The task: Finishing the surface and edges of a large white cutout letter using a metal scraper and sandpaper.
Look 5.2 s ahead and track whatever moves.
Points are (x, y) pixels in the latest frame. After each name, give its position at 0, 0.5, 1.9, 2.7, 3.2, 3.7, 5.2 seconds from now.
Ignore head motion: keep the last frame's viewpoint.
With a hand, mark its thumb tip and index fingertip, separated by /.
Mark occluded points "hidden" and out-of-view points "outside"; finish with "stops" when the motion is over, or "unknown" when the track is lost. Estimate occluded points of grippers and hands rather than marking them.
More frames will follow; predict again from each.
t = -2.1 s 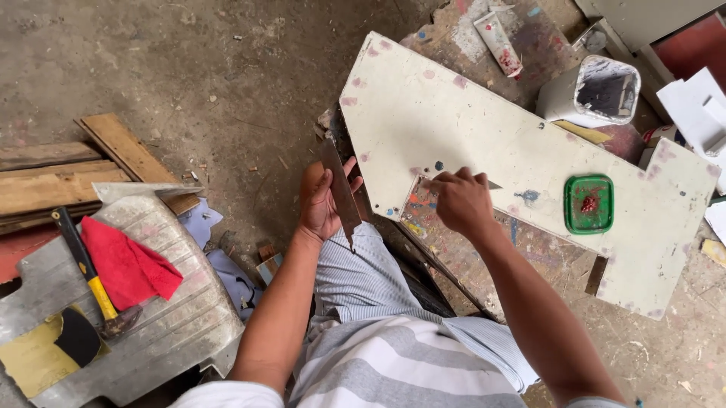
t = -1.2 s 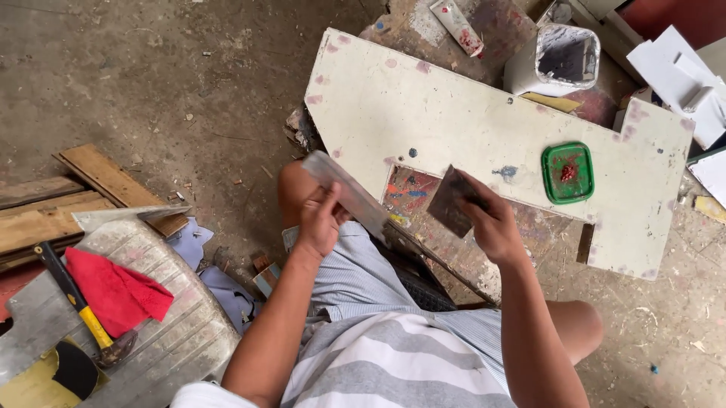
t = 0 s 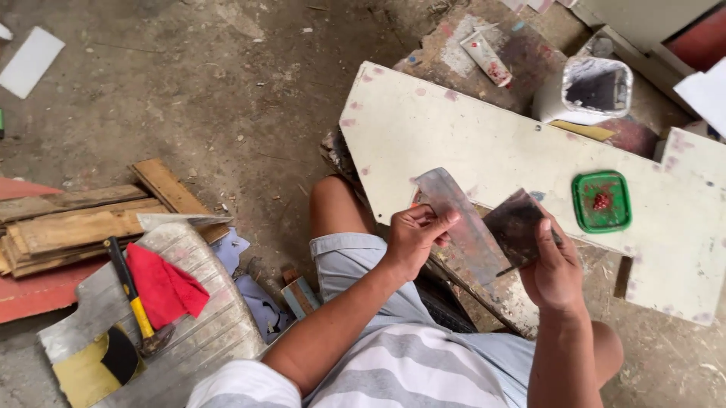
long narrow metal blade: (462, 224) (462, 229) (355, 213) (347, 211) (349, 209) (348, 211) (346, 205)
wide rectangular metal scraper: (518, 229) (509, 249) (491, 209) (450, 193) (448, 201) (447, 196) (429, 225)
left hand: (460, 215)/(452, 221) (459, 218)/(451, 227) (350, 195)/(354, 202) (344, 196)/(341, 202) stops
right hand: (544, 221)/(529, 197) (518, 247)/(490, 230) (486, 204)/(480, 184) (439, 196)/(427, 183) (434, 207)/(423, 190) (436, 198)/(424, 191) (412, 237)/(397, 225)

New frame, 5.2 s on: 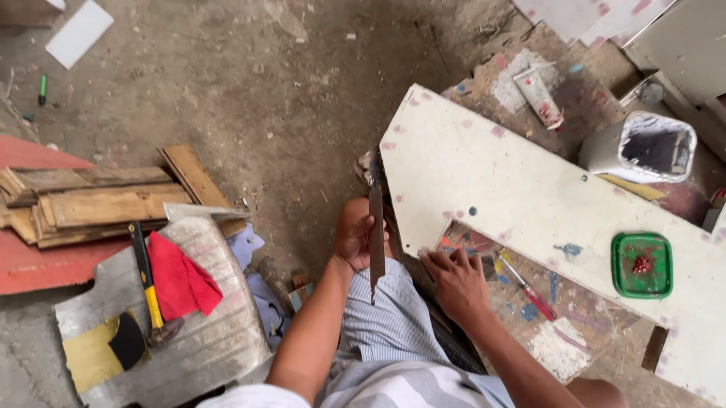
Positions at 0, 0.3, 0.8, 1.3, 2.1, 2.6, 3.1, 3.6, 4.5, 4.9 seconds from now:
long narrow metal blade: (377, 231) (392, 240) (480, 240) (468, 223) (500, 230) (475, 203) (399, 215) (376, 232) (369, 237) (369, 237)
wide rectangular metal scraper: (458, 265) (477, 265) (534, 248) (523, 310) (536, 289) (509, 263) (528, 276) (456, 269) (451, 284) (452, 274)
left hand: (376, 219)/(372, 230) (386, 225)/(393, 221) (476, 225)/(473, 232) (452, 207)/(450, 221) (484, 208)/(474, 224) (472, 203)/(464, 220) (388, 202)/(385, 208) (371, 215)/(375, 219) (369, 218)/(367, 224) (369, 220)/(363, 229)
right hand: (438, 274)/(424, 259) (471, 271)/(445, 254) (537, 253)/(522, 228) (530, 282)/(505, 268) (558, 251)/(532, 266) (522, 250)/(521, 243) (534, 272)/(520, 251) (443, 267)/(435, 253) (437, 289)/(425, 258) (447, 275)/(429, 264)

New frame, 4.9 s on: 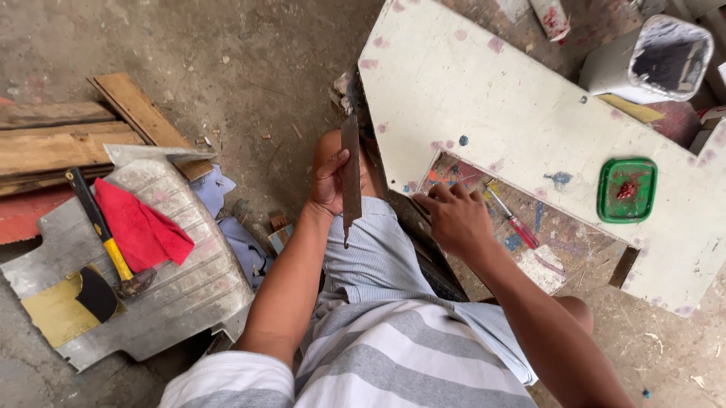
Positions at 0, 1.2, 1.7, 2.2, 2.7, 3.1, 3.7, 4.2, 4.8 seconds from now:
long narrow metal blade: (351, 172) (465, 179) (468, 162) (552, 233) (500, 233) (490, 242) (495, 195) (498, 176) (512, 175)
wide rectangular metal scraper: (440, 207) (499, 211) (525, 250) (541, 216) (593, 188) (567, 199) (633, 215) (577, 262) (530, 246)
left hand: (349, 152)/(343, 163) (464, 162)/(453, 174) (463, 150)/(451, 167) (545, 208)/(523, 224) (513, 211)/(530, 224) (514, 196)/(526, 221) (489, 171)/(475, 183) (494, 172)/(478, 187) (507, 186)/(496, 194)
right hand: (435, 208)/(416, 198) (510, 207)/(489, 204) (531, 208)/(512, 241) (507, 193)/(508, 191) (620, 181)/(612, 173) (569, 186)/(590, 167) (653, 217)/(671, 206) (598, 247)/(565, 246) (555, 228)/(545, 236)

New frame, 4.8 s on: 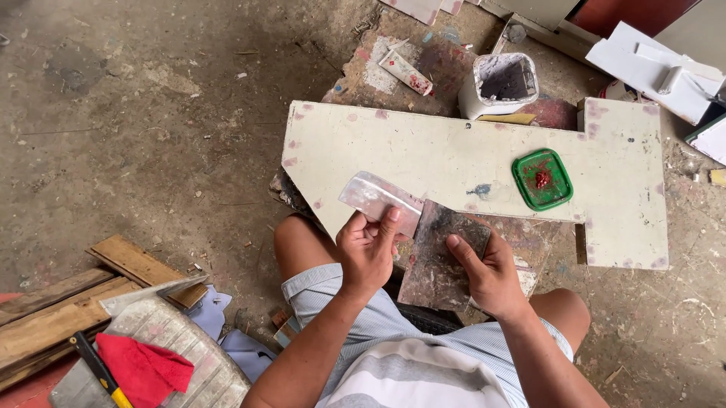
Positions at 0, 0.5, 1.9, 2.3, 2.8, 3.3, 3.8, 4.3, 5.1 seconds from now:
long narrow metal blade: (399, 207) (360, 215) (309, 244) (307, 245) (307, 245) (306, 248) (307, 242) (464, 273) (483, 250)
wide rectangular metal scraper: (445, 256) (452, 245) (373, 249) (373, 245) (376, 232) (380, 224) (475, 271) (521, 255) (554, 267)
left hand: (397, 217)/(396, 226) (358, 209)/(357, 228) (296, 229)/(301, 218) (295, 230)/(299, 220) (295, 230)/(300, 219) (294, 228)/(301, 213) (286, 231)/(292, 224) (450, 261)/(441, 258) (482, 229)/(470, 251)
right hand: (455, 235)/(453, 244) (464, 228)/(461, 236) (355, 264)/(342, 252) (359, 262)/(343, 251) (372, 251)/(355, 254) (378, 253)/(367, 259) (475, 269)/(453, 256) (544, 263)/(546, 251) (572, 274)/(574, 255)

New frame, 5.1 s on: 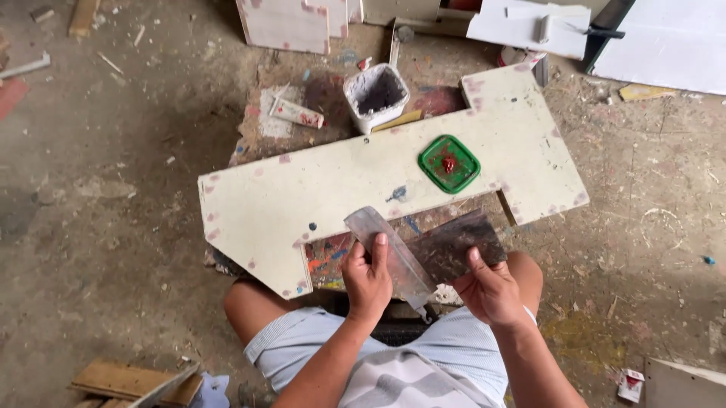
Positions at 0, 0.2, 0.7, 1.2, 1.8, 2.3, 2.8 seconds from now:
long narrow metal blade: (391, 256) (389, 254) (388, 250) (381, 246) (366, 249) (416, 266) (387, 248)
wide rectangular metal scraper: (457, 248) (442, 263) (454, 288) (449, 301) (446, 298) (435, 292) (424, 285)
left hand: (382, 239)/(383, 261) (380, 238)/(373, 265) (374, 230)/(377, 251) (365, 227)/(371, 247) (348, 227)/(356, 252) (398, 234)/(413, 248) (356, 208)/(370, 232)
right hand: (474, 249)/(468, 232) (441, 271)/(425, 266) (455, 267)/(455, 285) (442, 269)/(446, 284) (439, 286)/(431, 289) (418, 227)/(406, 248) (413, 250)/(423, 261)

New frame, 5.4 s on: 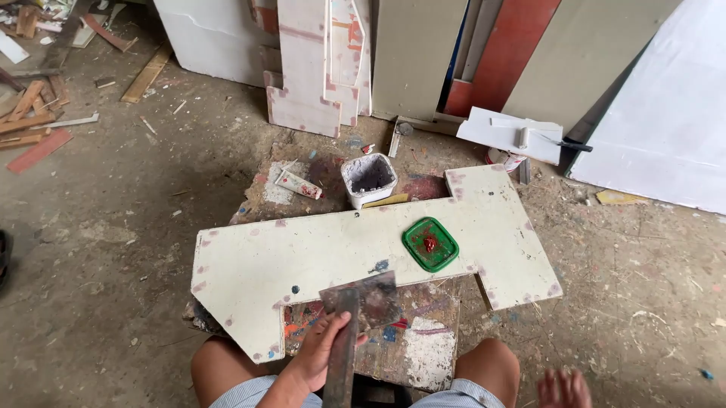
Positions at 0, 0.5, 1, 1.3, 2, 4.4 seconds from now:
long narrow metal blade: (343, 349) (376, 345) (348, 286) (354, 272) (357, 276) hidden
wide rectangular metal scraper: (363, 301) (398, 302) (483, 329) (452, 327) (445, 332) (443, 314)
left hand: (347, 316)/(348, 333) (384, 321)/(385, 334) (322, 278)/(336, 280) (358, 283)/(341, 264) (370, 296)/(353, 292) unknown
right hand: (581, 362)/(573, 361) (419, 313)/(400, 304) (497, 324)/(493, 318) (464, 326)/(467, 341) (461, 320)/(460, 319) (443, 299)/(446, 300)

